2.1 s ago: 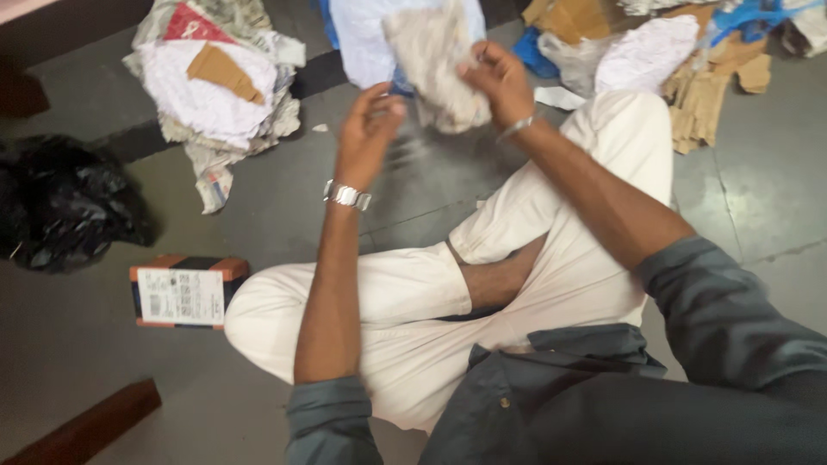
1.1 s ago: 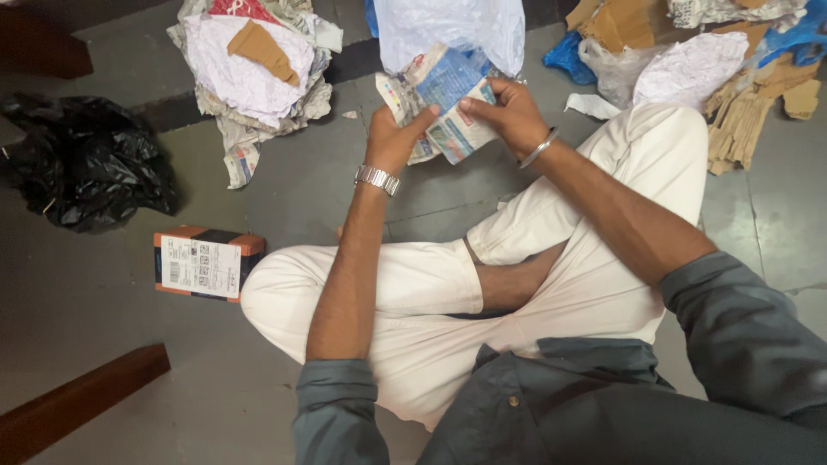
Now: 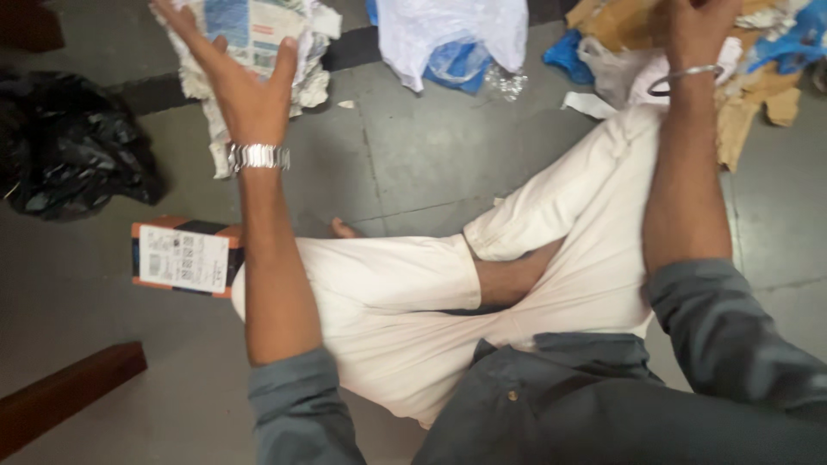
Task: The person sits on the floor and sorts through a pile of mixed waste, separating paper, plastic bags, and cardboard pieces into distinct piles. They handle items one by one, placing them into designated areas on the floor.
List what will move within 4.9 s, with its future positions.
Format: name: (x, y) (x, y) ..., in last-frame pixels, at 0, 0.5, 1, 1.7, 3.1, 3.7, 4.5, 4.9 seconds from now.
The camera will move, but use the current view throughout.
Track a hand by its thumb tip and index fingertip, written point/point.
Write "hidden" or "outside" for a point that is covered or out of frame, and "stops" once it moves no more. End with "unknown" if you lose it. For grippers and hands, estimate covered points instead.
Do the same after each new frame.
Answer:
crumpled white paper sheet: (662, 75) (672, 50) (682, 28) (493, 122) (260, 33) (268, 45) stops
clear plastic bag: (610, 70) (610, 70) (610, 70) (610, 70) (610, 70) (610, 70) (613, 65) (587, 60)
left hand: (282, 62)/(169, 20) (331, 69)/(240, 1) (348, 71)/(268, 8) (476, 136)/(469, 101) (237, 41)/(236, 50) (318, 79)/(272, 30) (323, 57)/(253, 24) (341, 34)/outside
right hand: outside (661, 39)/(699, 14) (669, 8)/outside (486, 115)/(485, 84) (489, 104)/(476, 110) (483, 108)/(477, 106) (609, 70)/(628, 43) unknown

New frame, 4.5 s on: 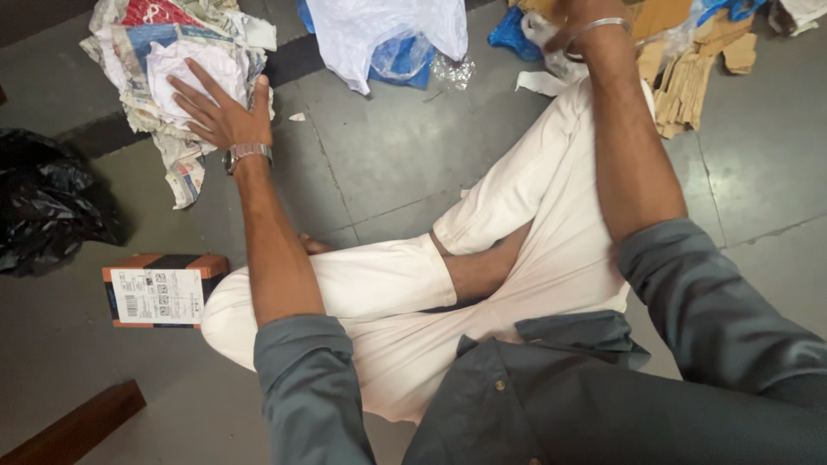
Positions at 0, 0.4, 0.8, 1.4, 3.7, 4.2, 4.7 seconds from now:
clear plastic bag: (553, 45) (518, 48) (453, 54) (395, 112) hidden (374, 31) (374, 31)
left hand: (265, 83)/(186, 62) (273, 60)/(183, 28) (344, 103)/(374, 93) (372, 107)/(382, 92) (304, 86)/(255, 61) (315, 94)/(267, 66) (326, 99)/(297, 72)

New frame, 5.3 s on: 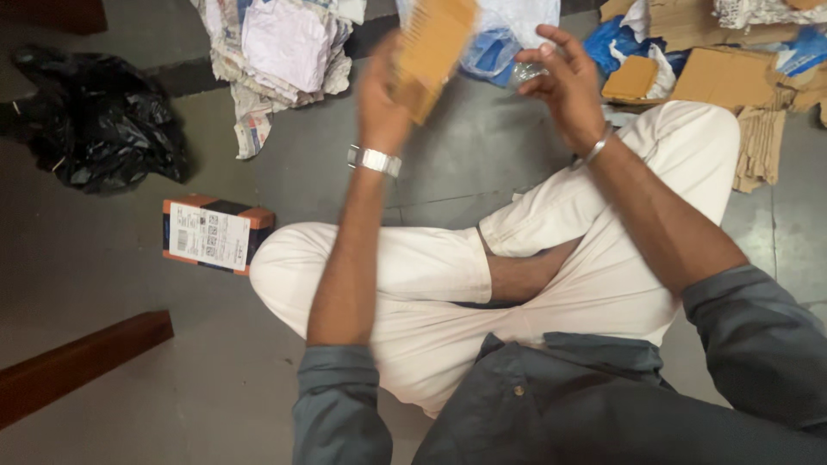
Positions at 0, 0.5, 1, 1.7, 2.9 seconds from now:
long brown cardboard piece: (433, 52) (278, 26) stops
small square cardboard piece: (631, 79) (622, 101) (617, 114) (596, 116) (503, 128)
left hand: (416, 80)/(396, 35) (322, 41)/(251, 20) (398, 79)/(337, 38) (428, 100)/(406, 69) (498, 156)/(496, 99)
right hand: (546, 51)/(540, 32) (581, 48)/(590, 37) (614, 87)/(618, 73) (607, 104)/(610, 90) (506, 114)/(499, 90)

